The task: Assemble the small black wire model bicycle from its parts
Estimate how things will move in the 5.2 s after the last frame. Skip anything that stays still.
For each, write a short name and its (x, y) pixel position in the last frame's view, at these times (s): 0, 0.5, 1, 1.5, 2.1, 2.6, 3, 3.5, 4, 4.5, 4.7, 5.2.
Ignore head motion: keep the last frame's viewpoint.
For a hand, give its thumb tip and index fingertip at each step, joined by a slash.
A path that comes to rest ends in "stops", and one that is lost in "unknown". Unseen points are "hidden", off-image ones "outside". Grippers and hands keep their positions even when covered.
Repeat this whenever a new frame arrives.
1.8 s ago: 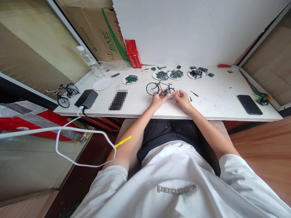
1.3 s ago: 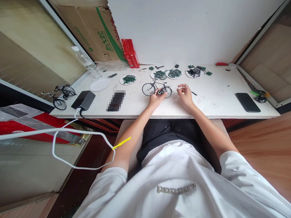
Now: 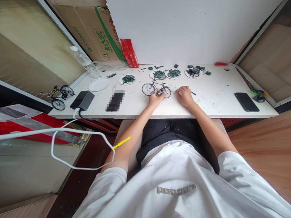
black wire model bicycle: (156, 90) (154, 89) (146, 89) (147, 89) (147, 88) (149, 88) (142, 84) (128, 79) (152, 78) (151, 83) (151, 84) (153, 85)
small black kickstand part: (188, 98) (188, 98) (188, 98) (188, 98) (188, 98) (188, 98) (187, 96) (187, 93) (187, 93) (186, 93) (185, 92) (185, 90)
left hand: (167, 92)/(162, 91) (165, 90)/(160, 89) (153, 83)/(150, 89) (155, 83)/(151, 89) (155, 84)/(151, 89) (158, 85)/(154, 89) (150, 80)/(147, 84) (136, 72)/(132, 79) (161, 77)/(157, 79) (160, 83)/(156, 84) (161, 84)/(156, 85) (162, 86)/(157, 86)
right hand: (178, 93)/(175, 93) (180, 94)/(176, 94) (184, 93)/(180, 87) (192, 88)/(191, 88) (194, 93)/(195, 93) (188, 101)/(187, 93) (187, 100)/(188, 98) (188, 98)/(188, 93) (188, 97)/(188, 92) (184, 95)/(188, 92) (184, 95)/(187, 94) (185, 93)/(187, 88)

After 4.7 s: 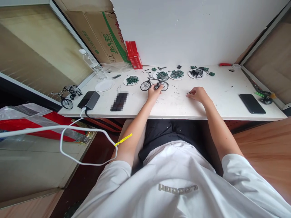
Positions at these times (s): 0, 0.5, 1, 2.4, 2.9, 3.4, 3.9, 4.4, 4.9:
black wire model bicycle: (155, 85) (156, 86) (160, 87) (162, 88) stops
small black kickstand part: (188, 93) (188, 91) (177, 90) (174, 92) stops
left hand: (164, 85)/(159, 85) (165, 86)/(160, 86) (169, 87)/(165, 88) (170, 89)/(168, 89) stops
right hand: (187, 96)/(190, 95) (188, 94)/(190, 89) (178, 90)/(175, 88) (175, 93)/(174, 94) (175, 93)/(173, 93) (176, 93)/(174, 93) (175, 93)/(175, 94) stops

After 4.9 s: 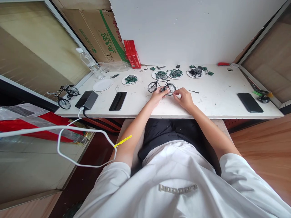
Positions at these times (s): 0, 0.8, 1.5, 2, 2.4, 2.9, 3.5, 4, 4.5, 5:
small black kickstand part: (173, 94) (173, 94) (172, 95) (172, 96) (172, 95) (172, 95) (167, 92) stops
left hand: (170, 90)/(167, 88) (170, 90)/(167, 88) (172, 93)/(166, 88) (172, 93)/(166, 87) (172, 93)/(169, 88) (172, 92)/(168, 89) (167, 88)/(161, 86) stops
right hand: (173, 94)/(173, 95) (172, 95)/(173, 96) (170, 98)/(172, 97) (170, 98)/(173, 98) (170, 99)/(173, 100) (171, 96)/(173, 98) (179, 94)/(177, 95) (179, 94)/(177, 94) (176, 91)/(177, 89) (176, 90)/(179, 87)

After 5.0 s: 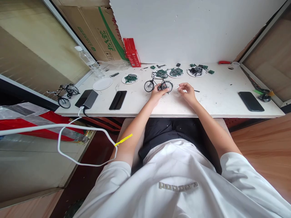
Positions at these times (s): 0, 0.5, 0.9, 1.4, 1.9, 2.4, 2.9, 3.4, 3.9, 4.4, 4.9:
left hand: (169, 89)/(162, 85) (170, 89)/(163, 86) (170, 90)/(164, 86) (170, 90)/(164, 86) (170, 90)/(164, 86) (171, 91)/(165, 87) (172, 92)/(166, 87) stops
right hand: (177, 89)/(180, 86) (177, 90)/(180, 86) (177, 90)/(181, 86) (178, 90)/(181, 86) (178, 90)/(181, 87) (175, 90)/(178, 88) (174, 90)/(176, 90) (174, 91)/(176, 91) (174, 91)/(177, 88) (174, 91)/(177, 90) (175, 91)/(178, 91)

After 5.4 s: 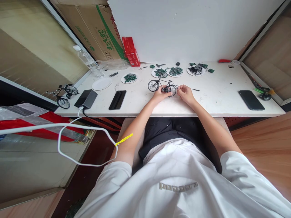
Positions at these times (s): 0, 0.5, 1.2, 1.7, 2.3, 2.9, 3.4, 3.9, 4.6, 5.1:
left hand: (172, 93)/(167, 87) (171, 92)/(167, 88) (169, 86)/(166, 87) (170, 87)/(167, 86) (169, 86)/(167, 86) (168, 87)/(166, 86) (170, 88)/(167, 86) (170, 88)/(167, 85) (171, 87)/(168, 85) (168, 86)/(167, 85)

